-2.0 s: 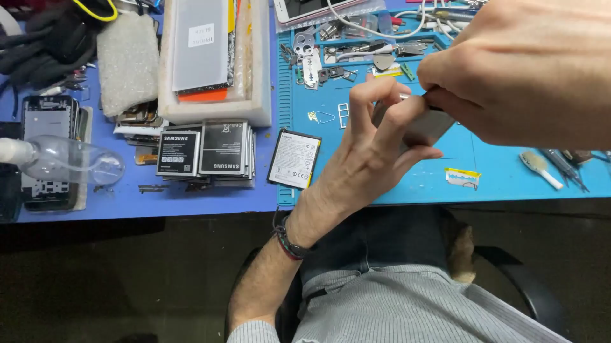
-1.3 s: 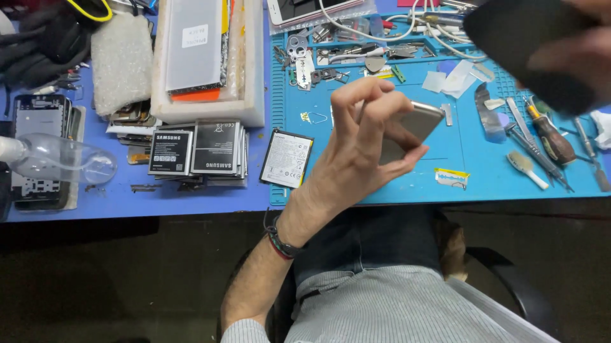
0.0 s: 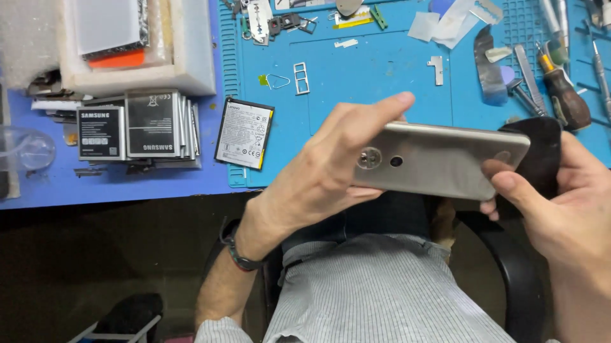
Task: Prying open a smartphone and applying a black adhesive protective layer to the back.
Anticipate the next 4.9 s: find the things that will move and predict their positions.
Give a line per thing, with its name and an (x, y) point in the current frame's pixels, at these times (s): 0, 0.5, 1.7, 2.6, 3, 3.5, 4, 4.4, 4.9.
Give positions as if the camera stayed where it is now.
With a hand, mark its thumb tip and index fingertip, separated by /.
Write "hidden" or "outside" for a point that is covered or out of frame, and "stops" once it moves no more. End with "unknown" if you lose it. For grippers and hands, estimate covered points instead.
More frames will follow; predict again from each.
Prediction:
gold smartphone: (434, 160) (344, 127) (365, 123) (401, 141) (399, 145) (395, 153) (393, 155) (396, 156) (393, 160)
black rounded plastic sheet: (535, 157) (444, 195) (523, 146) stops
left hand: (403, 182)/(395, 107) (291, 121)/(348, 46) (301, 93)/(406, 82) (385, 118)/(384, 44) (394, 122)/(394, 47) (373, 92)/(392, 59) (368, 91)/(386, 69) (374, 100)/(384, 74) (370, 121)/(378, 86)
right hand: (491, 167)/(505, 151) (449, 191)/(414, 168) (428, 166)/(380, 153) (415, 195)/(409, 119) (413, 205)/(408, 122) (411, 208)/(406, 124) (409, 210)/(402, 127) (417, 212)/(408, 130) (411, 213)/(400, 134)

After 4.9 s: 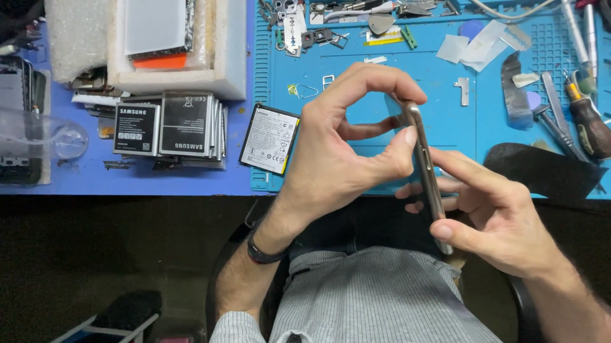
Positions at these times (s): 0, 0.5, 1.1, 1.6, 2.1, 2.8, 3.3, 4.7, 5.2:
gold smartphone: (422, 174) (449, 144) (361, 139) (360, 131) (386, 136) (412, 126) (414, 135) (391, 146) (363, 149)
black rounded plastic sheet: (547, 172) (547, 172) (547, 172) (547, 172) (547, 172) (549, 158) outside outside outside
left hand: (406, 135)/(419, 104) (450, 197)/(422, 84) (347, 102)/(317, 107) (319, 107)/(314, 84) (345, 130)/(366, 118) (372, 128)/(394, 117) (362, 133)/(394, 125) (325, 132)/(383, 133) (310, 126)/(365, 117)
right hand: (434, 228)/(426, 150) (432, 218)/(447, 141) (448, 173)/(423, 149) (461, 166)/(470, 152) (601, 113)/outside (518, 184)/(534, 127) outside unknown

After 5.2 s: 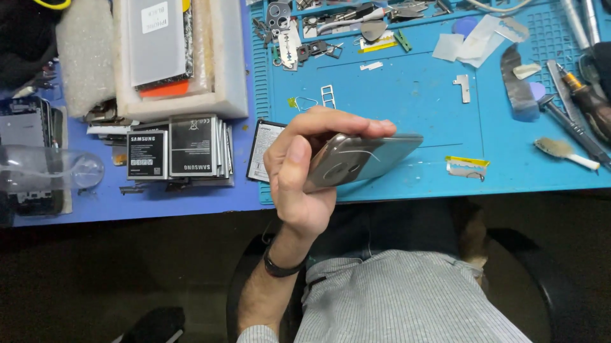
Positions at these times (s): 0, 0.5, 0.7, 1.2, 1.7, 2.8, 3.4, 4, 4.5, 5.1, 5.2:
gold smartphone: (358, 160) (367, 153) (365, 154) (364, 153) (368, 150) (380, 160) (370, 152) (375, 145) (380, 144) (412, 157) (414, 156)
thin metal pry tool: hidden hidden (551, 92) (503, 134) (509, 158) (524, 164) (520, 103) (505, 67) (490, 59) (564, 98) (563, 98)
left hand: (304, 142)/(357, 129) (325, 134)/(362, 124) (309, 144)/(341, 130) (293, 139)/(327, 132) (303, 135)/(336, 132) (331, 144)/(355, 158) (313, 117)/(325, 112) (353, 129)/(367, 127) (354, 124)/(360, 125) (400, 172)/(383, 136) (393, 167)/(380, 133)

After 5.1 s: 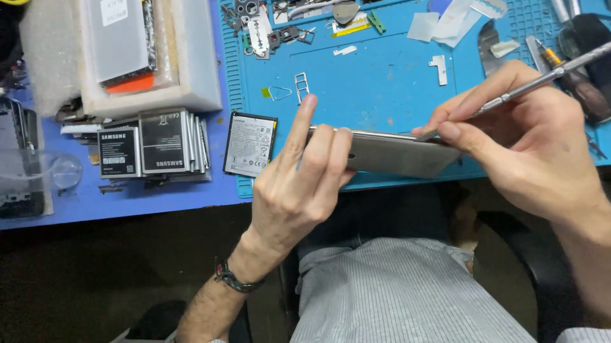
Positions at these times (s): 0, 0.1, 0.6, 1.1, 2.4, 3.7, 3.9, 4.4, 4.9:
thin metal pry tool: (530, 87) (530, 86) (502, 84) (496, 80) hidden hidden (521, 208) (517, 190) (539, 115)
left hand: (364, 170)/(348, 132) (358, 165)/(346, 130) (337, 159)/(334, 137) (397, 177)/(394, 136) (373, 162)/(398, 167) (382, 174)/(405, 176) (383, 163)/(406, 170) (396, 139)/(404, 152) (413, 166)/(418, 141)
right hand: (439, 124)/(458, 116) (443, 124)/(462, 115) (429, 133)/(433, 131) (429, 125)/(430, 127) (504, 196)/(504, 185) (494, 221)/(491, 219) (463, 206)/(469, 204) (548, 186)/(520, 192) (504, 128)/(480, 133)

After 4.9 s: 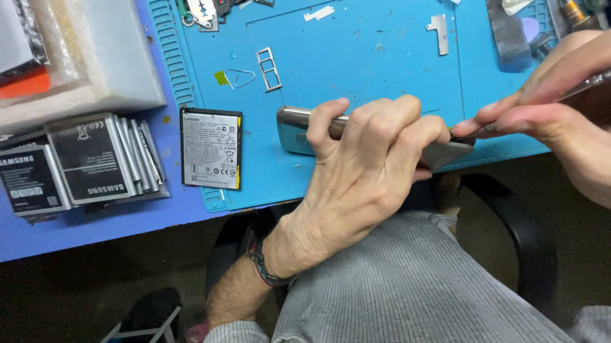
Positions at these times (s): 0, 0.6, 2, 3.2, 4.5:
gold smartphone: (374, 139) (375, 135) (373, 137) (372, 139) (493, 117)
thin metal pry tool: (582, 87) (581, 51) (577, 61) outside hidden
left hand: (418, 153)/(433, 128) (434, 117)/(429, 134) (440, 149)/(428, 143) (440, 157)/(430, 142) (463, 103)/(406, 118)
right hand: (538, 105)/(501, 109) (482, 106)/(486, 99) (466, 131)/(478, 119) (571, 131)/(578, 131) unknown

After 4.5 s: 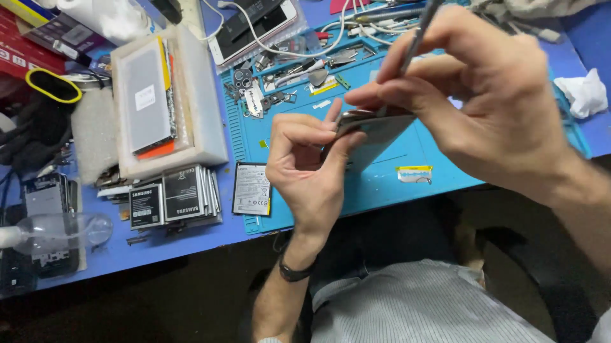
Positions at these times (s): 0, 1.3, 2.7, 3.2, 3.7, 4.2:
gold smartphone: (370, 138) (340, 133) (345, 141) (353, 141) (356, 146) (363, 144)
thin metal pry tool: (415, 43) (392, 55) (437, 112) (476, 144) (475, 150) (449, 141)
left hand: (357, 133)/(334, 141) (344, 134)/(326, 129) (359, 141)/(343, 141) (346, 138)/(356, 147) (352, 143)/(355, 152) (369, 142)/(365, 149)
right hand: (389, 78)/(399, 74) (350, 95)/(364, 77) (462, 92)/(432, 105) (474, 159)/(440, 146) (469, 171)/(433, 151) (452, 133)/(422, 150)

